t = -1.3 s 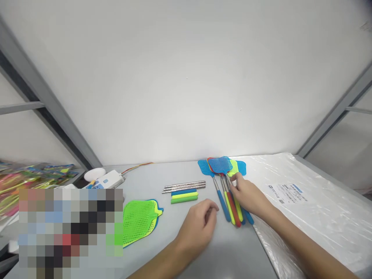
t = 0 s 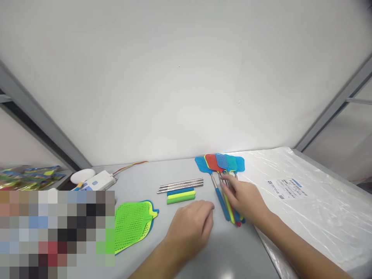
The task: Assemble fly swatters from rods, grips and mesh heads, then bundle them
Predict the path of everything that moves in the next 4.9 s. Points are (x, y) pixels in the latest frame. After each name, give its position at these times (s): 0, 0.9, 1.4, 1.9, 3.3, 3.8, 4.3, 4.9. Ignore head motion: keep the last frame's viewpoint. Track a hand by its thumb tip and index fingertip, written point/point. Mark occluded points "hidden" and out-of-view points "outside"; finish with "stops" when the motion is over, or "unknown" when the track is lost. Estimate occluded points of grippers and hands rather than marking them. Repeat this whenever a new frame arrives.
telescopic metal rod: (181, 182) (180, 185) (186, 162) (204, 214) (201, 201) (218, 209) (242, 178) (212, 200)
green handle grip: (181, 200) (181, 200) (181, 200) (181, 200) (184, 206) (195, 223) (202, 223) (201, 221)
left hand: (210, 213)/(215, 213) (156, 221)/(157, 229) (143, 221)/(148, 227) (148, 231)/(152, 225) (172, 215)/(172, 214) (194, 222)/(194, 220) (206, 231)/(207, 222) (210, 237)/(200, 231)
right hand: (224, 183)/(222, 180) (187, 183)/(189, 186) (197, 169)/(198, 171) (206, 235)/(212, 248) (203, 213)/(204, 232) (215, 220)/(207, 229) (220, 198)/(215, 198) (199, 228)/(199, 233)

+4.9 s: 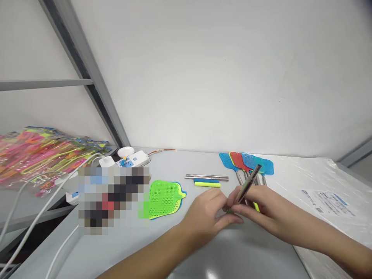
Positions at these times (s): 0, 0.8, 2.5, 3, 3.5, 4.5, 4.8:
telescopic metal rod: (244, 190) (235, 200) (209, 193) (224, 195) (232, 201) stops
green handle grip: (229, 208) (228, 206) hidden hidden hidden hidden (194, 249)
green mesh swatter head: (163, 198) (163, 198) (159, 201) (192, 151) (255, 167) (260, 170) (257, 172)
left hand: (243, 221)/(231, 215) (230, 211)/(225, 218) (211, 197)/(213, 210) (226, 203)/(224, 219) (233, 207)/(236, 219) (232, 204)/(237, 221) (234, 207)/(239, 227)
right hand: (236, 208)/(234, 214) (253, 152)/(262, 189) (158, 201)/(167, 184) (203, 142)/(202, 148) (255, 176)/(256, 193) (256, 175)/(266, 200) (255, 179)/(270, 204)

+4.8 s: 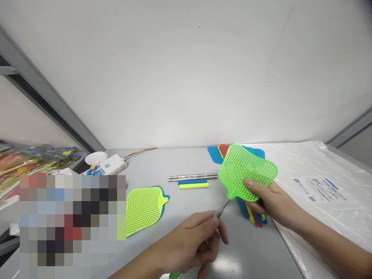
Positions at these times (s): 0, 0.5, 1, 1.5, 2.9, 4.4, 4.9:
telescopic metal rod: (220, 211) (219, 211) (217, 211) (226, 222) (264, 181) (285, 176) (286, 165)
green handle grip: (176, 274) (186, 258) (198, 246) (203, 258) (179, 267) (165, 261) hidden
green mesh swatter head: (246, 172) (246, 176) (245, 175) (253, 184) outside hidden hidden
left hand: (220, 218)/(227, 242) (215, 214)/(221, 241) (214, 215)/(218, 243) (222, 222)/(221, 251) (218, 224)/(204, 249) (205, 238)/(208, 256) (206, 217)/(194, 241)
right hand: (244, 180)/(262, 208) (243, 185)/(264, 220) (241, 185)/(260, 222) (225, 206)/(241, 236) (251, 182)/(241, 194) (346, 128)/(345, 134) (283, 157)/(270, 168)

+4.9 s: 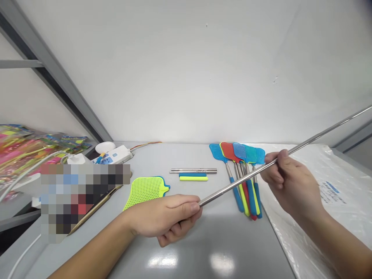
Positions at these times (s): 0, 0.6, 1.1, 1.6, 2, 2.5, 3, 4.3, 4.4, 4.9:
telescopic metal rod: (279, 159) (282, 161) (284, 160) (274, 170) (270, 175) (251, 178) (237, 172) (214, 189) (207, 178) (208, 185)
green handle grip: hidden hidden hidden hidden hidden (179, 217) hidden (192, 226) (195, 222) (216, 218)
green mesh swatter head: hidden hidden (363, 97) (364, 109) (360, 116) (352, 131) (338, 142) (241, 149) (219, 138) (200, 151)
left hand: (201, 202)/(190, 222) (203, 203)/(195, 225) (210, 207)/(201, 229) (213, 207)/(203, 231) (212, 207)/(201, 231) (198, 201)/(185, 219) (177, 192)/(162, 203) (210, 192)/(211, 216) (204, 185)/(210, 206) (214, 196)/(222, 213)
right hand: (278, 152)/(265, 162) (270, 160)/(257, 171) (274, 158)/(255, 161) (249, 179)/(241, 192) (273, 163)/(254, 169) (312, 140)/(304, 150) (309, 139)/(304, 148) (232, 191)/(222, 184) (228, 197)/(223, 195) (213, 244)/(211, 235)

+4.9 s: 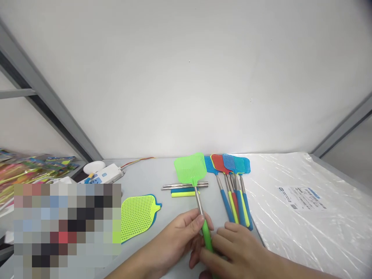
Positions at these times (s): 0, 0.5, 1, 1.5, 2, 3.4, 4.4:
telescopic metal rod: (199, 201) (225, 182) (223, 176) (223, 179) (223, 181) stops
green handle grip: (207, 236) (233, 210) (228, 184) (229, 193) (228, 193) (230, 206) (230, 206)
green mesh swatter head: (191, 168) (218, 160) (216, 158) (217, 160) (216, 160) (217, 163) (217, 163)
left hand: (205, 213)/(213, 230) (197, 208)/(213, 221) (198, 208)/(210, 221) (205, 211)/(212, 225) (213, 214)/(214, 223) (189, 210)/(197, 207) (133, 241)/(141, 231)
right hand: (204, 265)/(202, 256) (229, 213)/(223, 202) (231, 200)/(222, 191) (236, 210)/(231, 214) (226, 207)/(229, 217) (237, 191)/(240, 199) (178, 185)/(182, 190)

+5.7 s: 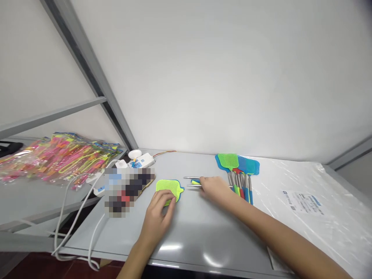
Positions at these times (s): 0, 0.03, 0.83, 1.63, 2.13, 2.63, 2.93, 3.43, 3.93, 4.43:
telescopic metal rod: (199, 187) (199, 185) (252, 183) (227, 203) (255, 229) (231, 244) (209, 231) (189, 207) (155, 201) (144, 204)
yellow handle grip: (195, 183) (195, 183) (209, 215) (203, 224) (211, 240) (207, 240) (203, 230) (191, 222) (162, 222) (150, 238)
left hand: (174, 201)/(176, 202) (177, 201)/(178, 202) (216, 219)/(218, 225) (205, 232)/(204, 241) (224, 257)/(223, 268) (222, 260)/(223, 274) (208, 240)/(205, 255) (185, 224)/(191, 232) (155, 216)/(164, 221) (143, 215)/(151, 224)
right hand: (205, 187)/(203, 186) (204, 187)/(204, 186) (246, 170)/(242, 173) (227, 186)/(216, 197) (250, 202)/(240, 215) (245, 224)/(228, 219) (219, 192)/(216, 213) (191, 188)/(187, 209) (163, 202)/(165, 185) (160, 203)/(160, 191)

